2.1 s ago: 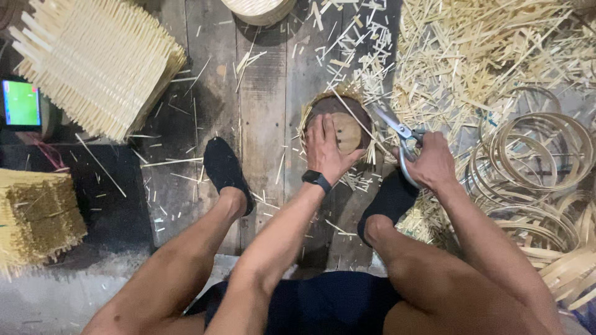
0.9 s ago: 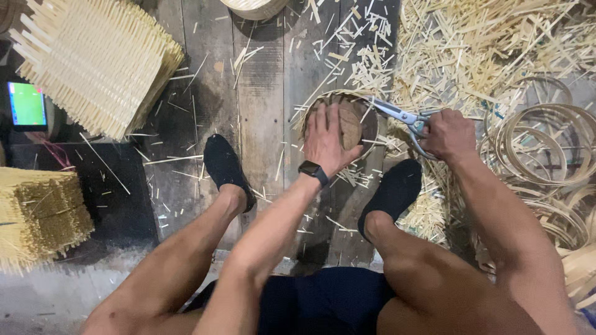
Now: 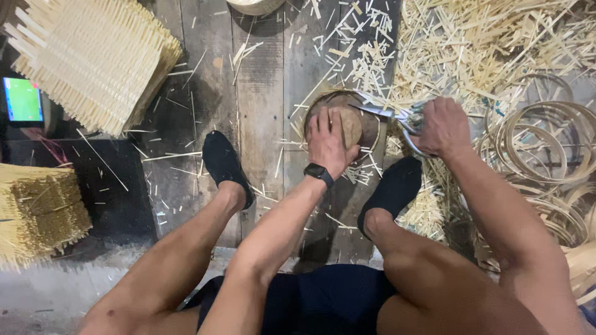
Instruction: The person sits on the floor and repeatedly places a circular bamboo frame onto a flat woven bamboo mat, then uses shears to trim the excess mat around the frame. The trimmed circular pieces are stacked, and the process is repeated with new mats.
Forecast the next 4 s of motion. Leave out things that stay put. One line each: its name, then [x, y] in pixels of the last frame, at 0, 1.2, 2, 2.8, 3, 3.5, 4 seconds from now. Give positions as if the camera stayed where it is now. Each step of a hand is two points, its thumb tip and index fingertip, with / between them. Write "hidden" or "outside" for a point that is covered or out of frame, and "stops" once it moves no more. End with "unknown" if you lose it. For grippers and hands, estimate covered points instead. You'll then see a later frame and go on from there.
metal shears: [399, 115] [401, 121] [403, 116] [412, 107] [437, 94] stops
round wooden mold: [343, 127] [344, 129] [340, 127] [341, 130] [338, 133] [357, 143] [351, 144]
round woven bamboo tray: [343, 125] [344, 128] [340, 127] [341, 130] [338, 134] [357, 144] [352, 145]
left hand: [357, 152]/[338, 108] [362, 144]/[338, 105] [358, 150]/[340, 103] [350, 153]/[356, 110] [330, 105]/[321, 98] [356, 102]/[348, 103] [321, 126]/[317, 130]
right hand: [407, 130]/[432, 114] [408, 139]/[428, 127] [409, 132]/[431, 122] [410, 130]/[426, 123] [421, 120]/[452, 110] [387, 130]/[388, 131] [383, 145]/[387, 146]

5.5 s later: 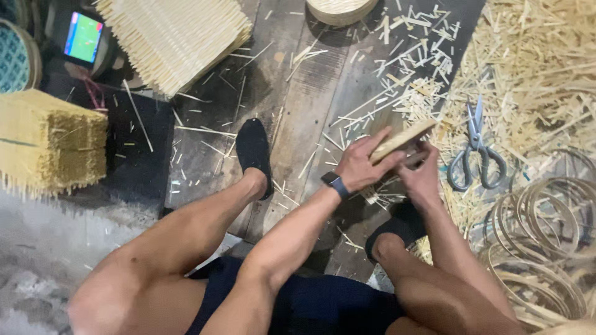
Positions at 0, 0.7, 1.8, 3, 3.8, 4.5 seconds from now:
round wooden mold: [410, 153] [476, 163] [468, 161] [368, 136] [367, 134] hidden
round woven bamboo tray: [402, 141] [363, 128] outside outside stops
woven bamboo mat with long strip ends: [177, 35] [177, 35] [177, 35] [177, 35] [217, 21] [387, 137]
square woven bamboo mat: hidden hidden hidden hidden [275, 70] [264, 78]
left hand: [392, 156]/[387, 132] [345, 105]/[335, 100] [332, 19]/[341, 3] [213, 54]/[202, 24] [212, 60]/[211, 53] [369, 185]/[376, 170]
right hand: [390, 161]/[424, 141] [454, 170]/[499, 152] [447, 171]/[490, 150] [402, 156]/[394, 166] [424, 159]/[413, 163] [411, 153]/[417, 150]

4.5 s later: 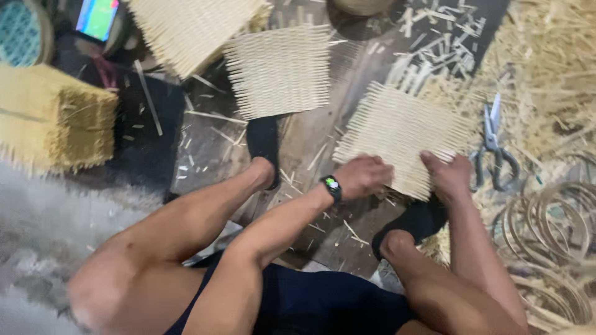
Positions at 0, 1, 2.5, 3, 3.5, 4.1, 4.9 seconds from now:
woven bamboo mat with long strip ends: [402, 138] [395, 135] [388, 140] stops
bamboo hoop: hidden hidden outside outside outside [450, 266] [399, 193]
left hand: [380, 184]/[389, 170] [361, 135]/[350, 120] [382, 197]/[380, 195] [392, 208]/[394, 207] [401, 214]/[402, 214] [439, 200]/[456, 201] [363, 134]/[375, 156]
right hand: [425, 156]/[431, 153] [415, 154]/[425, 152] [575, 268]/[584, 262] [594, 263]/outside [589, 259]/[594, 260] [478, 264]/[502, 250] [462, 172]/[466, 157]

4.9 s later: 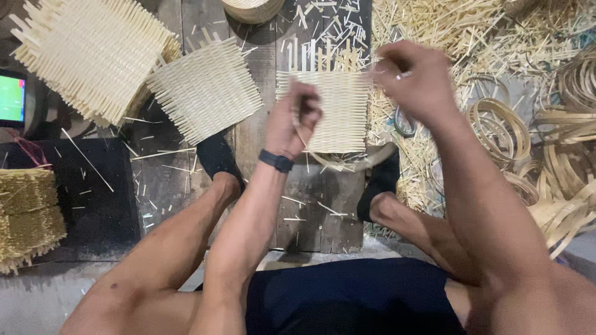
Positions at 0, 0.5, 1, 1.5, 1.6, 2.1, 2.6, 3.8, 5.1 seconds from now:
woven bamboo mat with long strip ends: [328, 110] [328, 110] [328, 110] [328, 110] [328, 110] [328, 110] [328, 110] [325, 92] [325, 116]
bamboo hoop: [345, 121] [344, 110] [342, 110] [325, 100] [323, 99] [322, 103] [327, 102] [325, 100] hidden
left hand: [295, 79]/[312, 95] [299, 71]/[308, 87] [296, 68]/[298, 86] [286, 90]/[284, 86] [288, 96]/[284, 86] [288, 107]/[284, 102] [290, 106]/[284, 102] [317, 75]/[316, 69] [320, 73]/[320, 78]
right hand: [376, 69]/[377, 62] [395, 66]/[381, 90] [384, 69]/[374, 87] [362, 96]/[365, 96] [360, 97]/[363, 96] [357, 100]/[360, 97] [359, 102]/[363, 99] [302, 146]/[301, 101] [329, 73]/[329, 78]

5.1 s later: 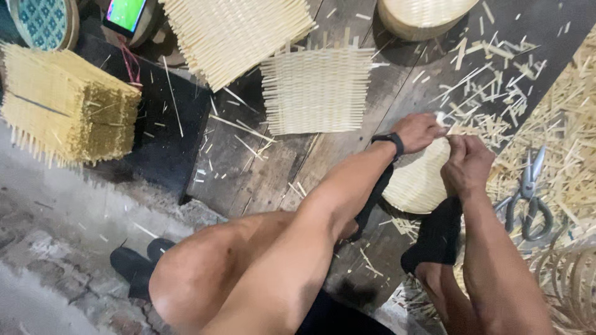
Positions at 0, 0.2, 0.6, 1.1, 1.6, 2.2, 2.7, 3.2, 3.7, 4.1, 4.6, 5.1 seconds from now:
metal shears: [527, 191] [527, 191] [527, 191] [527, 191] [529, 191] [509, 235] [497, 203] [486, 187] [484, 187] [485, 186] [488, 186] [495, 190]
woven bamboo mat with long strip ends: [421, 175] [423, 175] [430, 180] [436, 181] [435, 178] [436, 180] [435, 177] [433, 178] stops
left hand: [444, 131]/[439, 133] [442, 129]/[433, 134] [455, 163]/[437, 133] [419, 208]/[434, 197] [443, 208]/[439, 161] [442, 202]/[447, 160] [437, 203]/[448, 162] [438, 203]/[459, 174] [435, 203]/[448, 165] [432, 200]/[459, 175] [434, 208]/[452, 174] [437, 212]/[457, 176]
right hand: [456, 138]/[452, 142] [461, 139]/[455, 142] [518, 172]/[517, 176] [533, 258]/[543, 252] [501, 226]/[530, 217] [492, 241]/[507, 243] [485, 220]/[515, 222] [483, 210]/[514, 208] [485, 209]/[512, 210] [486, 212]/[514, 209] [490, 207]/[514, 211] [492, 211]/[516, 217]

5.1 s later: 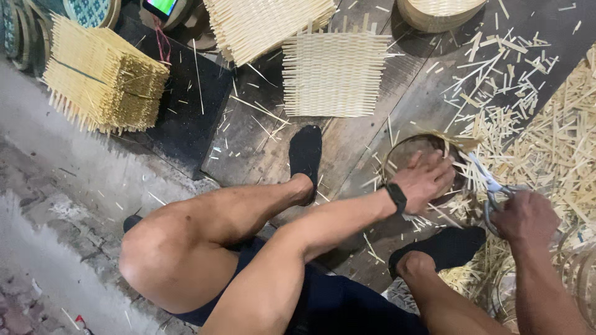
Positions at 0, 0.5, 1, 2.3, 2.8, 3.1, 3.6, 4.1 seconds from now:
metal shears: [492, 184] [488, 180] [483, 178] [474, 170] [467, 172] [498, 183] [552, 191] [552, 191]
round wooden mold: [426, 169] [426, 170] [426, 170] [423, 173] [422, 178] [421, 176] [421, 187] [426, 187]
woven bamboo mat with long strip ends: [426, 169] [426, 170] [426, 170] [423, 173] [422, 178] [421, 176] [421, 189] [426, 190]
left hand: [430, 200]/[451, 164] [431, 202]/[438, 152] [434, 200]/[436, 149] [425, 202]/[450, 161] [424, 207]/[457, 166] [422, 203]/[457, 172] [446, 152]/[440, 151] [454, 155]/[449, 159]
right hand: [490, 206]/[513, 213] [493, 209]/[517, 207] [490, 211]/[514, 206] [484, 204]/[513, 198] [485, 205]/[509, 198] [501, 208]/[515, 210] [473, 193]/[478, 188] [461, 184]/[462, 183]

